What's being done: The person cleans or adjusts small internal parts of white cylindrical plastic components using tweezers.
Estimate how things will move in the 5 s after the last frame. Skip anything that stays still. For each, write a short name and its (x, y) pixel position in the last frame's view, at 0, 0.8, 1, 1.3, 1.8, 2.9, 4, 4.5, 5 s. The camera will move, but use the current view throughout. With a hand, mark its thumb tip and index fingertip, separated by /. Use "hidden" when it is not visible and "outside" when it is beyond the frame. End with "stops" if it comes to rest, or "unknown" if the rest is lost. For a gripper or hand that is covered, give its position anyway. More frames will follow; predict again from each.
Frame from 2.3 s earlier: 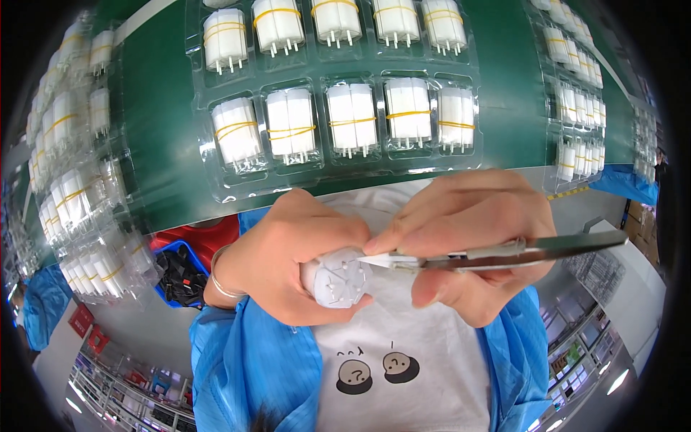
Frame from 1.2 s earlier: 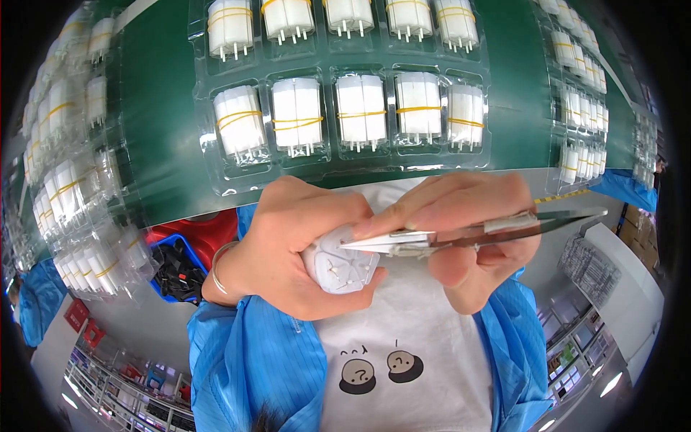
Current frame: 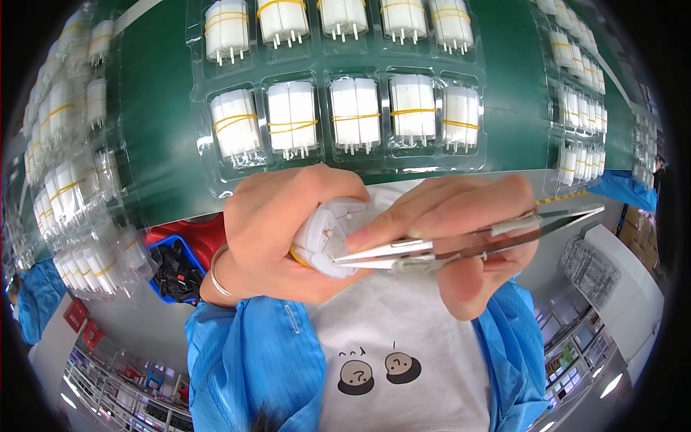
metal tweezers with white tips: (473, 243) (467, 247) (468, 234) (470, 236) (470, 242) (479, 234) (478, 241) (482, 266) (478, 252)
rubber-banded bundle of white plastic components: (333, 238) (338, 236) (336, 237) (338, 236) (333, 237) (343, 261) (339, 233) (347, 229) (341, 263)
left hand: (377, 231)/(355, 186) (374, 235)/(357, 196) (375, 238)/(356, 197) (375, 238)/(357, 198) (373, 241)/(356, 199) (374, 271)/(368, 246) (368, 228)/(350, 183) (368, 243)/(348, 188) (389, 274)/(372, 240)
right hand: (469, 327)/(440, 220) (407, 299)/(413, 233) (469, 308)/(443, 209) (463, 308)/(435, 214) (464, 314)/(432, 223) (443, 300)/(429, 220) (478, 317)/(439, 213) (414, 329)/(422, 235) (446, 320)/(428, 236)

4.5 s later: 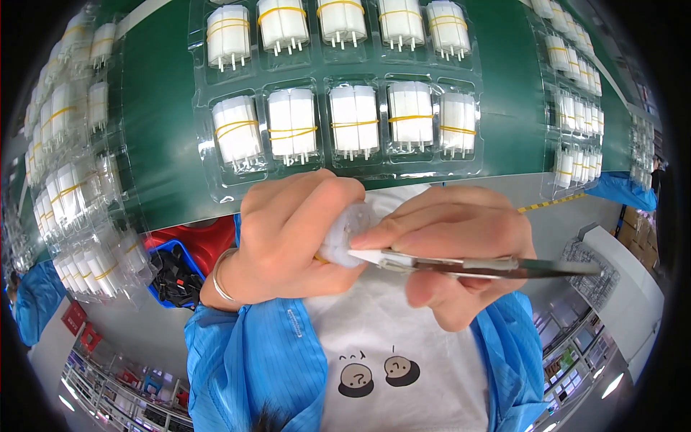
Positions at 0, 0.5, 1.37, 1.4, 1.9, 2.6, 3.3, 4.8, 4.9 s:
metal tweezers with white tips: (475, 267) (471, 253) (485, 262) (485, 259) (481, 249) (479, 232) (480, 246) (487, 241) (486, 234)
rubber-banded bundle of white plastic components: (345, 234) (339, 267) (336, 231) (336, 234) (340, 235) (345, 259) (337, 240) (350, 261) (350, 260)
left hand: (366, 248)/(346, 194) (386, 278)/(369, 245) (388, 243)/(362, 192) (393, 247)/(363, 197) (380, 233)/(363, 196) (388, 271)/(375, 237) (389, 255)/(359, 201) (386, 279)/(379, 242) (386, 279)/(379, 242)
right hand: (411, 328)/(416, 238) (441, 319)/(423, 239) (468, 320)/(445, 234) (462, 325)/(442, 236) (455, 311)/(443, 230) (449, 302)/(430, 223) (461, 309)/(435, 227) (468, 305)/(449, 231) (465, 304)/(448, 230)

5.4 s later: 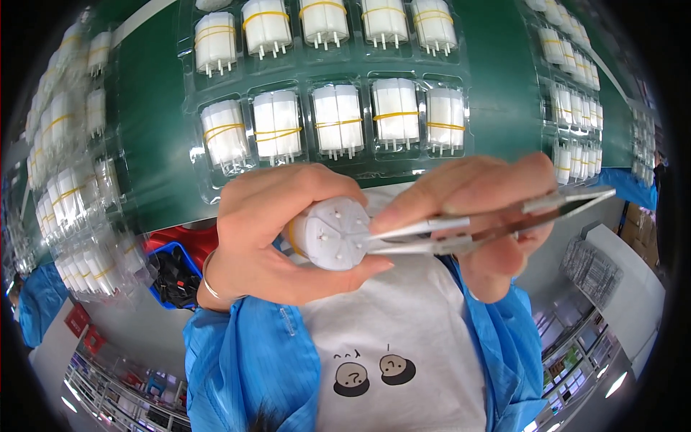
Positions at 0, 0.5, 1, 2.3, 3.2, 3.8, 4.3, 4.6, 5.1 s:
metal tweezers with white tips: (491, 220) (461, 244) (461, 225) (441, 197) (456, 231) (479, 219) (553, 123) (517, 116) (514, 119)
rubber-banded bundle of white plastic components: (331, 233) (332, 248) (333, 251) (322, 249) (322, 247) (320, 252) (301, 210) (254, 9) outside
left hand: (372, 249)/(355, 199) (372, 238)/(356, 214) (376, 248)/(360, 223) (382, 280)/(345, 230) (368, 257)/(353, 223) (385, 276)/(352, 231) (336, 249)/(321, 160) (321, 24)/outside outside
right hand: (479, 306)/(434, 216) (437, 319)/(416, 222) (448, 295)/(419, 210) (438, 232)/(399, 191) (389, 294)/(364, 224) (527, 272)/(435, 188) (574, 137)/(545, 99) (524, 112)/(502, 103) (511, 117)/(495, 107)

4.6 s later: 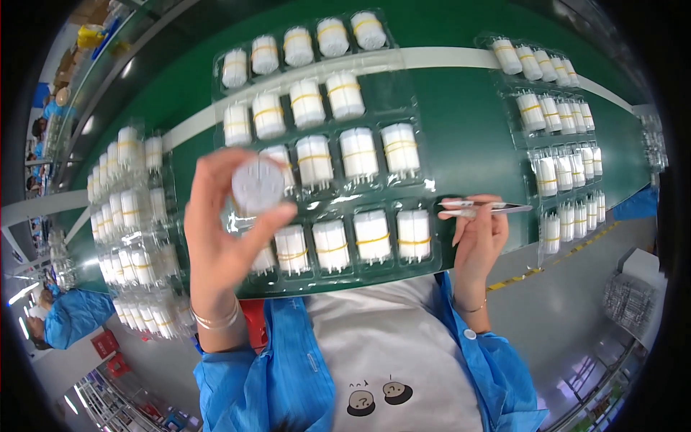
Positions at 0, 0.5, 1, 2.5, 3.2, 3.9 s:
metal tweezers with white tips: (484, 207) (480, 211) (480, 209) (345, 346) (366, 352) (364, 341)
rubber-banded bundle of white plastic components: (258, 186) (392, 89) (385, 87) hidden hidden hidden
rubber-banded bundle of white plastic components: (244, 177) (244, 182) (243, 187) (306, 326) (317, 325) (319, 348)
left hand: (294, 208)/(252, 159) (374, 107)/(412, 79) (259, 204)/(232, 166) (334, 325)/(313, 303) (340, 329)/(320, 305) (342, 363)/(329, 337)
right hand: (488, 203)/(470, 198) (475, 211)/(463, 203) (484, 206)/(467, 200) (327, 382)/(331, 334) (324, 366)/(342, 341) (342, 380)/(348, 329)

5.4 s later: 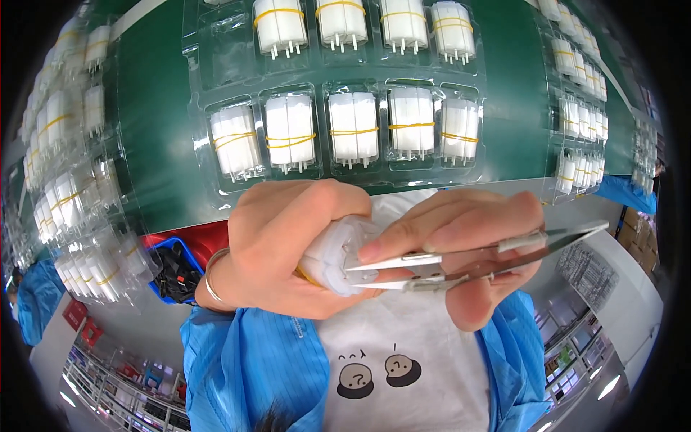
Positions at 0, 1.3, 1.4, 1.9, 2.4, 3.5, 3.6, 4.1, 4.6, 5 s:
metal tweezers with white tips: (477, 262) (485, 285) (482, 295) (496, 293) (486, 261) (494, 253) (501, 259) (498, 273) (492, 252) (487, 269)
rubber-banded bundle of white plastic components: (339, 255) (344, 291) (341, 291) (350, 268) (347, 255) (363, 265) (362, 273) (350, 259) (357, 246) (346, 253)
left hand: (394, 275)/(360, 213) (393, 311)/(386, 268) (391, 306)/(381, 267) (388, 283)/(379, 225) (391, 252)/(368, 207) (399, 280)/(392, 242) (400, 285)/(389, 244) (391, 275)/(383, 214) (402, 248)/(380, 200) (393, 265)/(376, 217)
right hand: (459, 348)/(453, 239) (455, 356)/(457, 271) (447, 361)/(444, 281) (498, 358)/(497, 261) (460, 317)/(459, 233) (445, 274)/(441, 251) (434, 278)/(432, 255) (482, 350)/(479, 256) (475, 315)/(468, 221) (420, 323)/(426, 235)

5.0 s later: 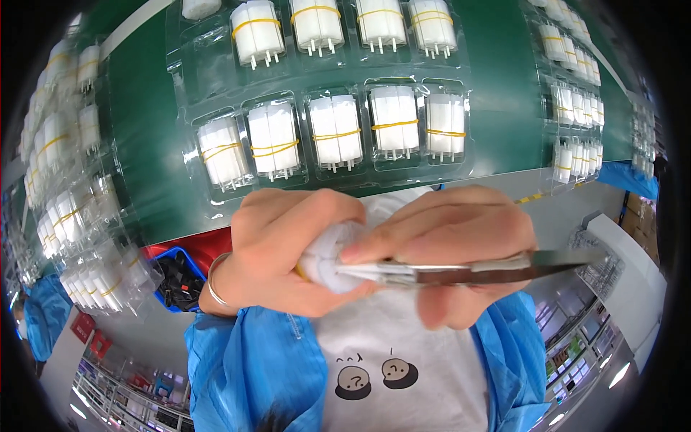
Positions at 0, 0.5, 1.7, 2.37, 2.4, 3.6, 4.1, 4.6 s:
metal tweezers with white tips: (473, 271) (477, 243) (473, 261) (480, 267) (479, 269) (480, 185) (474, 167) (494, 193)
rubber-banded bundle of white plastic components: (334, 257) (343, 277) (337, 251) (343, 289) (342, 289) (218, 66) (208, 54) (194, 38)
rubber-banded bundle of white plastic components: (257, 31) (257, 31) (257, 31) (257, 31) (257, 31) (257, 31) (261, 11) (273, 198)
left hand: (382, 267)/(361, 220) (390, 305)/(375, 248) (383, 255)/(348, 203) (385, 296)/(367, 261) (384, 298)/(367, 262) (251, 81)/(215, 43) (284, 59)/outside (334, 251)/(250, 101)
right hand: (405, 326)/(406, 237) (466, 310)/(439, 234) (461, 313)/(440, 234) (449, 349)/(435, 258) (450, 349)/(434, 261) (443, 214)/(449, 161) (441, 187)/(442, 155) (475, 201)/(470, 165)

